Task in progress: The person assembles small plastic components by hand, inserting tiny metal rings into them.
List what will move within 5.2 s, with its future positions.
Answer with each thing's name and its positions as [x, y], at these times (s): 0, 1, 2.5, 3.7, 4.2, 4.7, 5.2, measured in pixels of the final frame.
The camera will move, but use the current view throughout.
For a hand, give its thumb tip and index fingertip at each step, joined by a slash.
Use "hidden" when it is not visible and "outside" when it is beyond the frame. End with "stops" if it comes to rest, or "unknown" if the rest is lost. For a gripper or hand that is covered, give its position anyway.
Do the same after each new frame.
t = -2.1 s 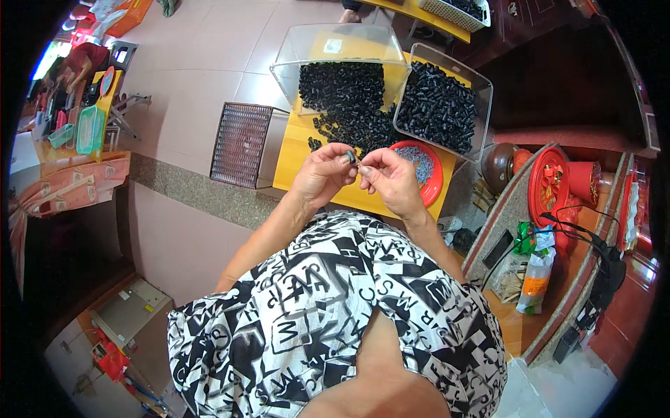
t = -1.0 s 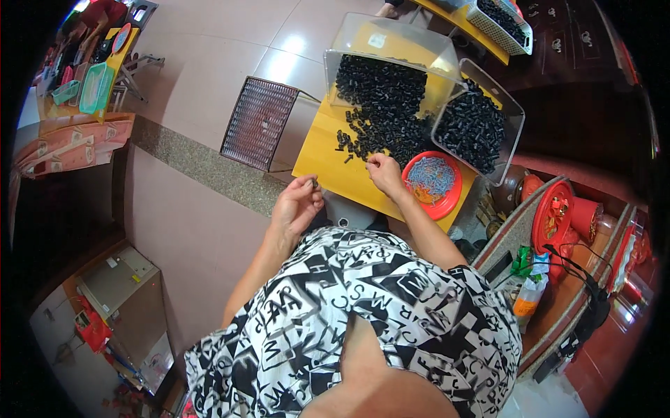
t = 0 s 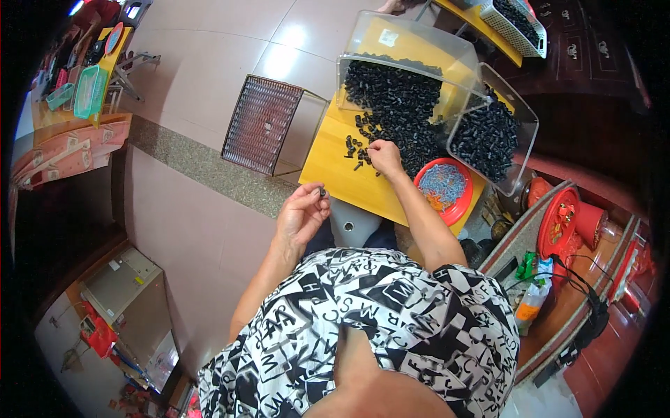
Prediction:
small black plastic part: [322, 192] [420, 219] [412, 240] [497, 160] hidden hidden hidden
small black plastic part: [367, 149] [431, 225] [416, 241] [495, 164] hidden hidden hidden
left hand: [315, 192]/[319, 184] [412, 219]/[419, 210] [408, 240]/[409, 235] [386, 220]/[383, 212] [364, 209]/[363, 209] [343, 153]/[339, 150] [350, 118]/[346, 118]
right hand: [373, 151]/[373, 150] [436, 231]/[437, 220] [419, 250]/[419, 239] [497, 172]/[495, 168] [422, 194]/[428, 193] [425, 193]/[428, 197] [432, 202]/[432, 202]

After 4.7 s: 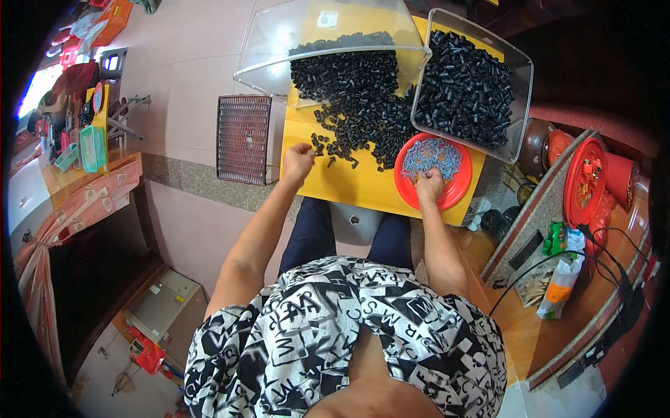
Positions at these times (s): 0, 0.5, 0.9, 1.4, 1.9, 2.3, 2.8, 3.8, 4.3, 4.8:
small black plastic part: hidden hidden [328, 128] [377, 189] [355, 223] [337, 217] [290, 210] [284, 199] [329, 196] [331, 210]
small black plastic part: hidden hidden hidden hidden hidden hidden hidden [369, 142] [364, 195] [355, 227]
tiny metal ring: hidden [428, 182] [428, 179] [407, 187] [364, 228] hidden hidden hidden hidden hidden
left hand: [313, 151]/[311, 149] [316, 113]/[313, 113] [328, 130]/[328, 126] [368, 186]/[371, 181] [342, 221]/[349, 213] [328, 217]/[331, 209] [278, 216]/[288, 199] [276, 204]/[281, 191] [314, 196]/[323, 182] [316, 213]/[327, 197]
right hand: [422, 172]/[426, 175] [429, 181]/[430, 180] [431, 178]/[429, 177] [417, 190]/[408, 181] [370, 236]/[367, 220] [363, 233]/[363, 212] [382, 181]/[379, 177] [369, 144]/[373, 147] [377, 194]/[367, 186] [369, 233]/[359, 219]

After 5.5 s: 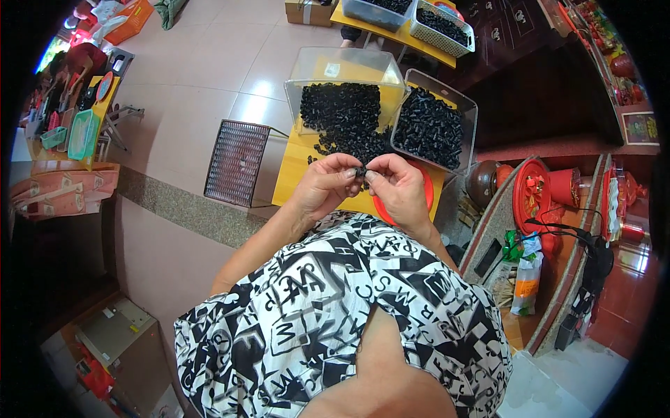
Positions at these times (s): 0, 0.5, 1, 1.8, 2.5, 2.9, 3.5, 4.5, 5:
small black plastic part: [359, 172] [358, 179] [353, 186] [355, 190] hidden hidden hidden hidden hidden
small black plastic part: [365, 172] [364, 180] [356, 186] [358, 190] hidden hidden hidden hidden hidden
small black plastic part: hidden hidden hidden hidden hidden hidden hidden [316, 183] [354, 178]
left hand: [351, 172]/[358, 164] [358, 181]/[361, 171] [350, 186]/[353, 181] [358, 191]/[359, 187] [329, 185]/[330, 182] [312, 182]/[310, 181] [311, 154]/[309, 150] [316, 182]/[314, 181] [353, 178]/[353, 174]
right hand: [370, 175]/[368, 170] [368, 180]/[369, 176] [358, 187]/[359, 185] [359, 190]/[361, 190] [431, 140]/[427, 150] [388, 209]/[385, 207] [393, 225]/[393, 221] [379, 209]/[382, 213] [388, 196]/[388, 198]

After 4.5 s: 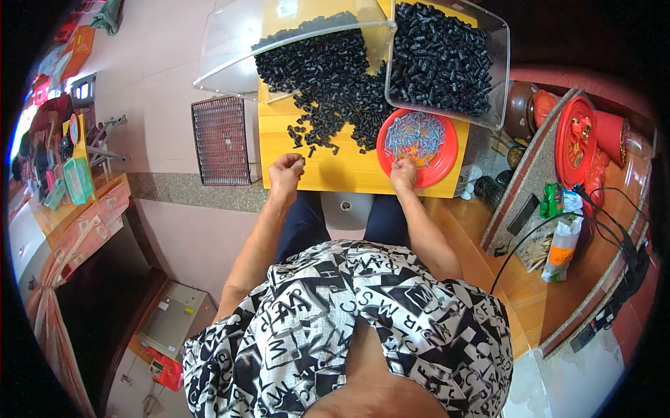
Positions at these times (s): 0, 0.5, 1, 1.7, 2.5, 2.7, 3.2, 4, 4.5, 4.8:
small black plastic part: [303, 160] [335, 172] [350, 207] [343, 218] [262, 220] [251, 217] [263, 205] [299, 229] [304, 224] [305, 227]
small black plastic part: hidden hidden hidden hidden hidden hidden [357, 155] [316, 234] [309, 226] [313, 226]
tiny metal ring: hidden [393, 168] [362, 214] hidden hidden hidden hidden hidden hidden hidden
left hand: [302, 159]/[300, 157] [334, 172]/[333, 165] [342, 211]/[343, 192] [350, 228]/[348, 215] [263, 225]/[261, 213] [253, 223]/[250, 211] [263, 212]/[263, 200] [290, 238]/[293, 218] [300, 237]/[303, 214] [299, 233]/[304, 213]
right hand: [392, 163]/[397, 166] [392, 169]/[393, 171] [368, 218]/[367, 210] [352, 228]/[354, 217] [360, 154]/[367, 156] [359, 146]/[368, 150] [356, 150]/[358, 151] [320, 240]/[314, 225] [316, 232]/[315, 221] [319, 232]/[320, 223]

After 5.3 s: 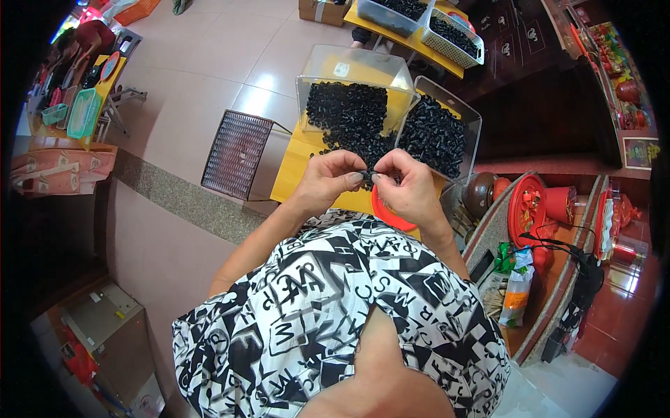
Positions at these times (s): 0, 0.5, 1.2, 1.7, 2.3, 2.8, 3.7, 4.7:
small black plastic part: [365, 176] [362, 179] [363, 191] [386, 176] hidden hidden hidden hidden
small black plastic part: [371, 176] [367, 178] [367, 191] [389, 177] hidden hidden hidden hidden
right hand: [377, 176]/[380, 173] [375, 181]/[374, 176] [370, 197]/[372, 190] [394, 175]/[395, 173] [374, 189]/[372, 191] [356, 167]/[361, 166] [387, 200]/[396, 198] [393, 205]/[397, 206]

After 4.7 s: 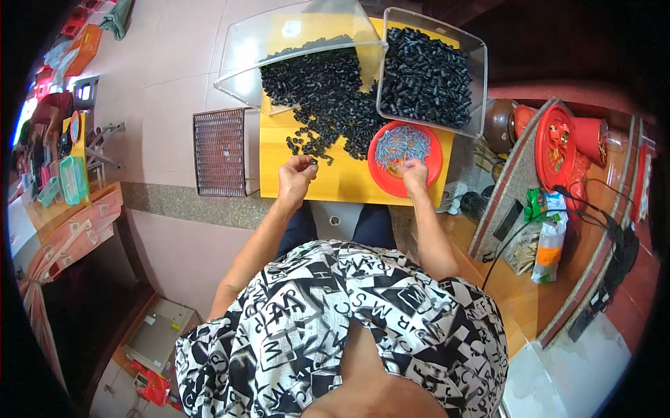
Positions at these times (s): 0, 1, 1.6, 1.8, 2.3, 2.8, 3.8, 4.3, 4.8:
small black plastic part: [313, 162] [315, 177] [325, 171] [333, 175] [381, 187] [404, 190] [406, 180] [391, 204] [358, 195]
tiny metal ring: hidden hidden hidden [411, 157] [388, 187] [413, 185] [431, 182] [396, 198] hidden
left hand: [316, 165]/[313, 161] [319, 181]/[316, 178] [325, 175]/[323, 170] [335, 178]/[332, 175] [381, 195]/[386, 182] [400, 190]/[407, 182] [405, 187]/[413, 165] [387, 210]/[400, 188] [352, 201]/[358, 189]
right hand: [398, 167]/[403, 166] [402, 163]/[402, 159] [409, 158]/[410, 157] [411, 161]/[412, 160] [395, 194]/[391, 188] [422, 192]/[414, 185] [433, 190]/[431, 185] [399, 204]/[400, 200] [364, 199]/[368, 194]

